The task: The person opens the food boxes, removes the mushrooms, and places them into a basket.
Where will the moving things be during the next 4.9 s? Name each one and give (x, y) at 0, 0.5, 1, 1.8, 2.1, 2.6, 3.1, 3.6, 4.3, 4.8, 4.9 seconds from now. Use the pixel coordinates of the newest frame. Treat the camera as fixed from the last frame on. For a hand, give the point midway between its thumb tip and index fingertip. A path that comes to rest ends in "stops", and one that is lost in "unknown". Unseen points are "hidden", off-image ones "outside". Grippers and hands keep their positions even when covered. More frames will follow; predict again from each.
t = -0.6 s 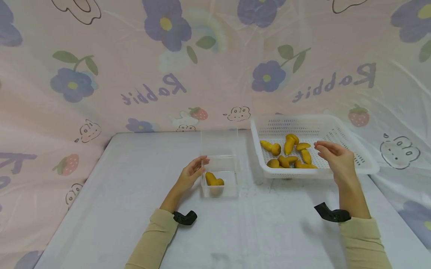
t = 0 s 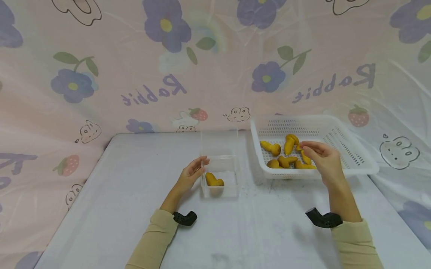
right hand: (304, 145) (289, 146) (272, 153) (238, 167) (229, 171) (218, 175) (214, 180) (216, 183) (217, 185) (217, 181) (217, 181)

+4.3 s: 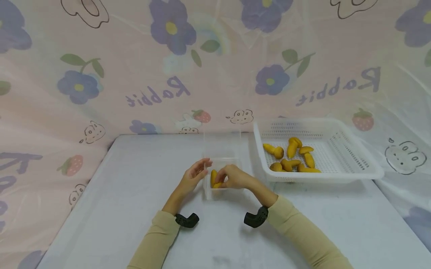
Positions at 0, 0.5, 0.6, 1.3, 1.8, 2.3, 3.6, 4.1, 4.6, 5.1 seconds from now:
yellow-brown mushroom: (215, 180) (216, 179) (217, 178) (224, 169) (232, 170) (244, 164) (290, 151) (299, 148) (311, 149) (326, 157)
right hand: (219, 188) (220, 184) (220, 183) (228, 174) (237, 176) (251, 171) (296, 154) (307, 150) (321, 152) (333, 158)

